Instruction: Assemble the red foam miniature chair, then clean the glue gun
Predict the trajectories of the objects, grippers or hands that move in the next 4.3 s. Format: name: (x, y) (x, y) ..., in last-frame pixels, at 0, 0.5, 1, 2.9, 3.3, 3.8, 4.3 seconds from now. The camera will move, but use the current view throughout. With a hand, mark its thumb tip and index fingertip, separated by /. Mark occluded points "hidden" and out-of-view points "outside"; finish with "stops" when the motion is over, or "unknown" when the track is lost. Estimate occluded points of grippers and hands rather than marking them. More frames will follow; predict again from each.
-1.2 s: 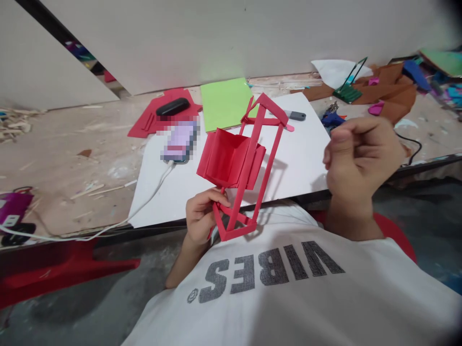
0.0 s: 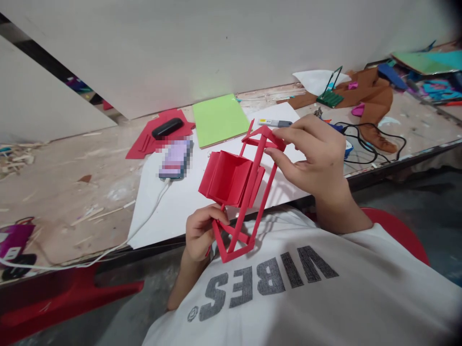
right hand: (265, 147)/(266, 138) (275, 144)/(272, 147) unknown

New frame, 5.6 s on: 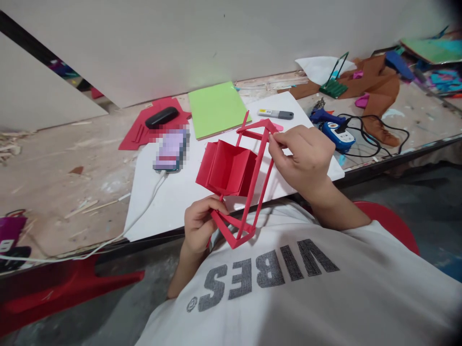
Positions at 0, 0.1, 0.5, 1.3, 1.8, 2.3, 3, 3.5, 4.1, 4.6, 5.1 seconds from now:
red foam miniature swing chair: (234, 173) (233, 173) (233, 172) (230, 170) (230, 171) (230, 171) (230, 169) (231, 170) (231, 169) (208, 172) (207, 172)
left hand: (222, 217)/(225, 215) (222, 217)/(225, 215) (222, 219)/(224, 215) (222, 215)/(230, 211) (222, 215)/(229, 211) (223, 214)/(228, 211) (222, 215)/(225, 211) (222, 214)/(225, 210) (219, 214)/(219, 211) (182, 222)/(184, 220) (174, 217)/(179, 217)
right hand: (271, 137)/(270, 146) (270, 139)/(270, 149) (274, 142)/(273, 151) (267, 126)/(264, 135) (265, 130)/(262, 138) (269, 134)/(266, 143) (446, 106)/(439, 64) unknown

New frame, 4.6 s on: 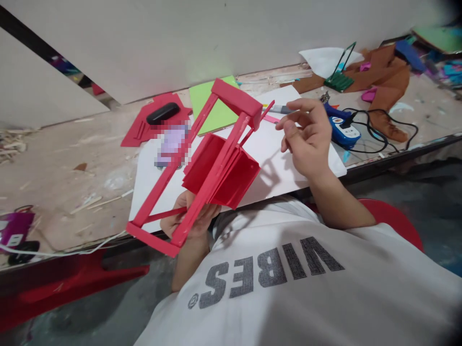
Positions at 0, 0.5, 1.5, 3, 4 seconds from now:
left hand: (183, 218)/(186, 216) (175, 213)/(181, 213) stops
right hand: (284, 121)/(285, 104) (266, 147)/(263, 122) (272, 139)/(277, 115) (291, 139)/(299, 119) (413, 103)/outside

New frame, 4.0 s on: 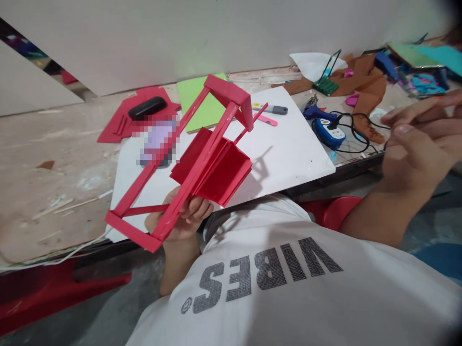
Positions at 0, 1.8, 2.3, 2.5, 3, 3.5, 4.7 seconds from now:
red foam miniature swing chair: (200, 165) (205, 168) (219, 176) (230, 177) (241, 181) stops
left hand: (164, 212)/(171, 212) (170, 211)/(179, 215) (182, 216)/(191, 219) (193, 220)/(201, 222) (197, 221)/(208, 220) stops
right hand: (392, 107)/(437, 106) (395, 93)/(357, 129) (285, 136)/(286, 133) (275, 147)/(282, 123) (268, 155)/(265, 142) (268, 151)/(264, 141) (268, 156)/(266, 140)

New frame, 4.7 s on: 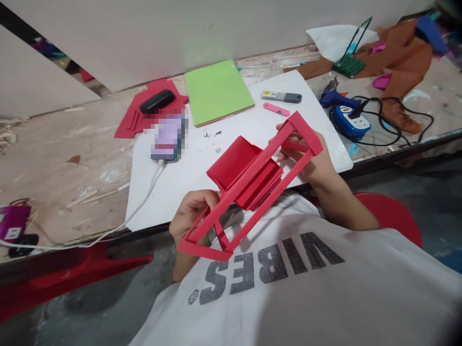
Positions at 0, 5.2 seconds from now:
right hand: (278, 151)/(277, 133) (284, 153)/(282, 153)

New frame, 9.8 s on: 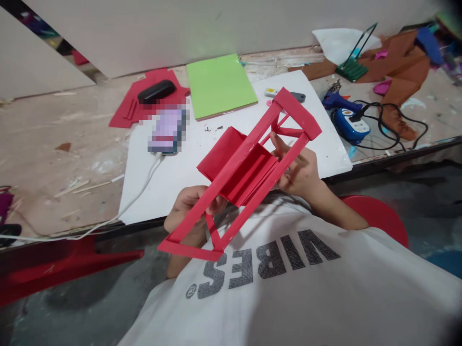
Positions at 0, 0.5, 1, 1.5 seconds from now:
red foam miniature swing chair: (242, 171) (296, 155) outside (376, 147)
right hand: (272, 167)/(261, 140) (271, 159)/(273, 158) unknown

